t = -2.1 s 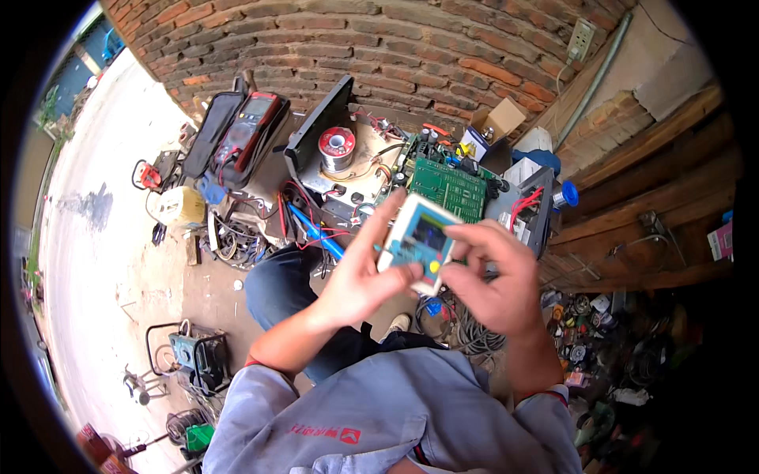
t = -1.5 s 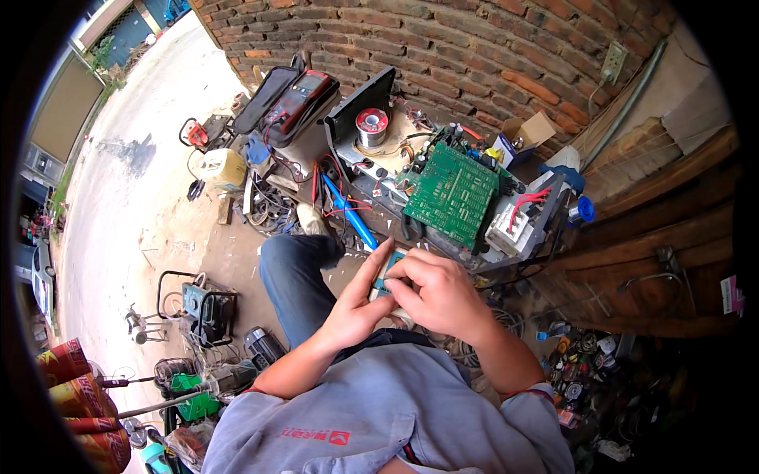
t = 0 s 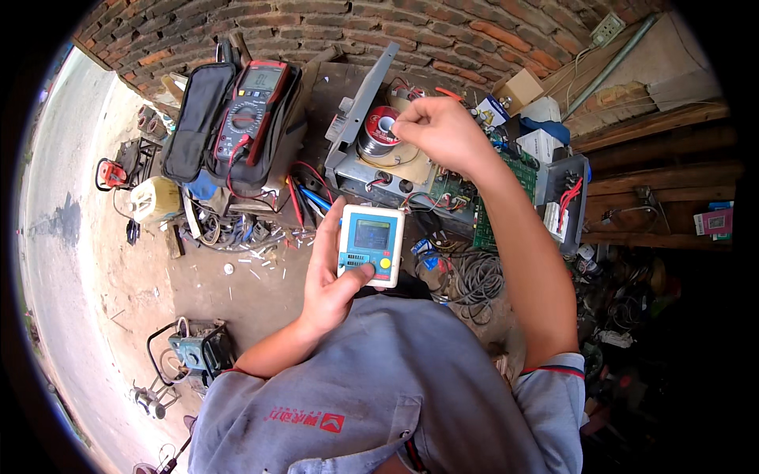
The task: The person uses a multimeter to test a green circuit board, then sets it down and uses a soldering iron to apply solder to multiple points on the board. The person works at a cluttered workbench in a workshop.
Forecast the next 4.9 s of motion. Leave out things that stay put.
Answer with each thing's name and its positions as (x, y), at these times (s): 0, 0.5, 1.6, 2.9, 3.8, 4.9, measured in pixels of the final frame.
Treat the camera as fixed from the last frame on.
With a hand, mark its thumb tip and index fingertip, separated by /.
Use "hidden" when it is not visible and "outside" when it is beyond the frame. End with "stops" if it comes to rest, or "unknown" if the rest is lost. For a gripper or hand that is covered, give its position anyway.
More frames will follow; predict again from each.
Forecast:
white and teal component tester: (370, 246) (356, 234) (392, 254) (305, 186) (307, 193) (317, 192)
left hand: (365, 276)/(342, 201) (360, 259)/(333, 199) (403, 267)/(376, 241) (309, 195)/(290, 184) (307, 214)/(282, 202) (373, 245)/(368, 234)
right hand: (396, 129)/(400, 130) (382, 124)/(391, 123) (446, 317)/(445, 316) (433, 313)/(434, 310) (449, 307)/(448, 302) (554, 188)/(562, 184)

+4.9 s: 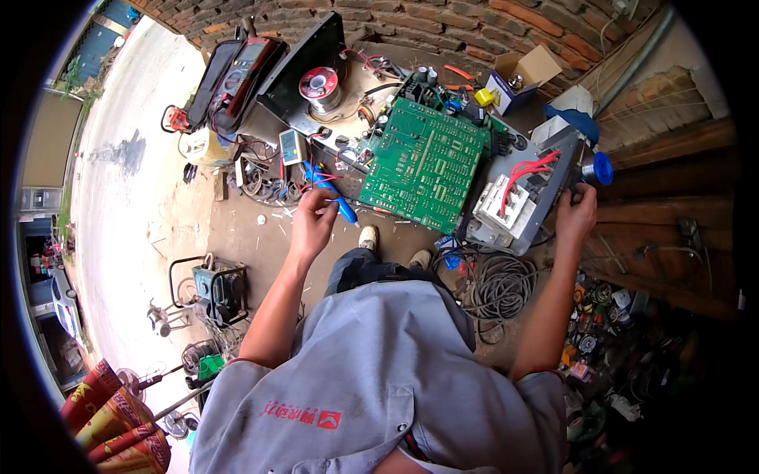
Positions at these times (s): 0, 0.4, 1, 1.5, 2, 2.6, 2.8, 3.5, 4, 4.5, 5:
black-handled soldering iron: (576, 197) (588, 228) (587, 247) (418, 182) (422, 186) (482, 242) (471, 249) (431, 265) (415, 258) (412, 252) (411, 251)
short piece of solder wire: (331, 199) (354, 207) (334, 186) (356, 212) (365, 203) (383, 172) stops
left hand: (332, 205)/(331, 195) (338, 216)/(347, 210) (327, 215)/(324, 202) (348, 216)/(351, 212) (355, 199)/(353, 197) (369, 172)/(368, 173) (366, 173)/(369, 173) (363, 172)/(360, 172) (366, 175)/(362, 174) stops
right hand: (567, 190)/(577, 187) (586, 236)/(587, 220) (576, 309)/(596, 260) (366, 224)/(373, 207) (378, 214)/(376, 200) (445, 285)/(494, 248) (444, 289)/(491, 252) (425, 290)/(446, 269) (402, 281)/(427, 267) (400, 275)/(424, 261) (398, 274)/(423, 259)

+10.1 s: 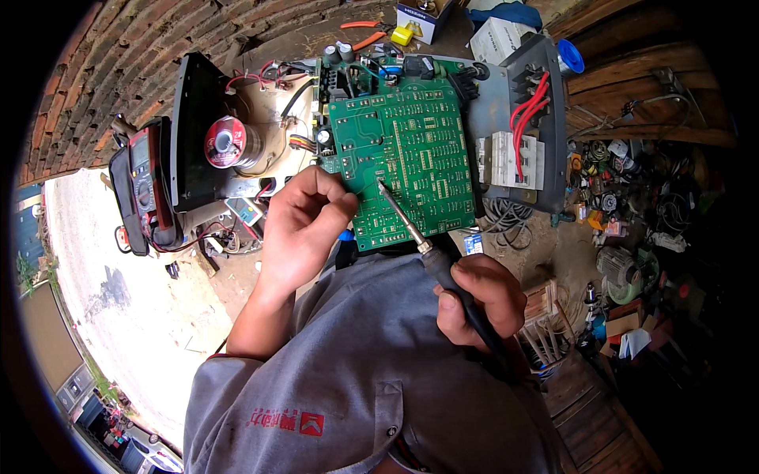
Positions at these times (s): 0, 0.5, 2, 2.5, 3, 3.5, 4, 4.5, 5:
short piece of solder wire: (364, 192) hidden (366, 187) (369, 184) (370, 183) (367, 183) (346, 184) (345, 191) (354, 185)

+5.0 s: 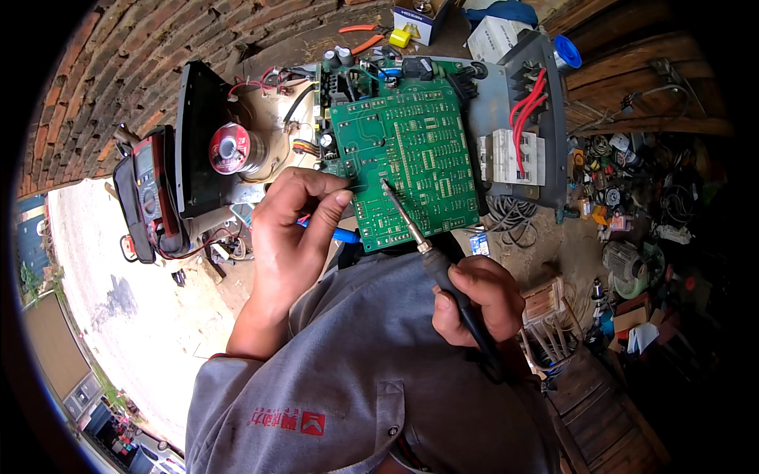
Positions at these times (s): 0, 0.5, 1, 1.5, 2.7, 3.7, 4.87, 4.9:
black-handled soldering iron: (435, 264) (466, 269) (445, 272) (447, 268) (440, 263) stops
short piece of solder wire: (358, 187) (349, 191) (342, 198) (344, 189) (354, 202) (359, 198) stops
left hand: (340, 195)/(336, 192) (329, 194)/(324, 191) (325, 209)/(320, 211) (317, 204)/(313, 204) (346, 209)/(337, 211) (348, 206)/(342, 210) (357, 205)/(347, 210) (357, 205)/(347, 210)
right hand: (438, 295)/(456, 270) (464, 300)/(487, 274) (443, 301)/(469, 277) (437, 294)/(469, 274) (437, 286)/(460, 267) stops

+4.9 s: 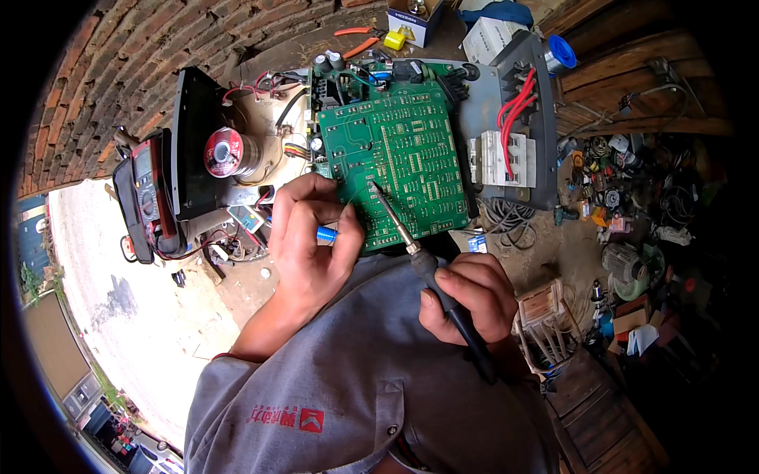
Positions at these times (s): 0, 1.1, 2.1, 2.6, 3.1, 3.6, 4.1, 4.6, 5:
black-handled soldering iron: (425, 265) (425, 266) (424, 267) (424, 267) (423, 267) (423, 267) (469, 274) (430, 269) (438, 283)
short piece of solder wire: (352, 199) (357, 196) (358, 199) (358, 200) (358, 200) (358, 201) (335, 212) stops

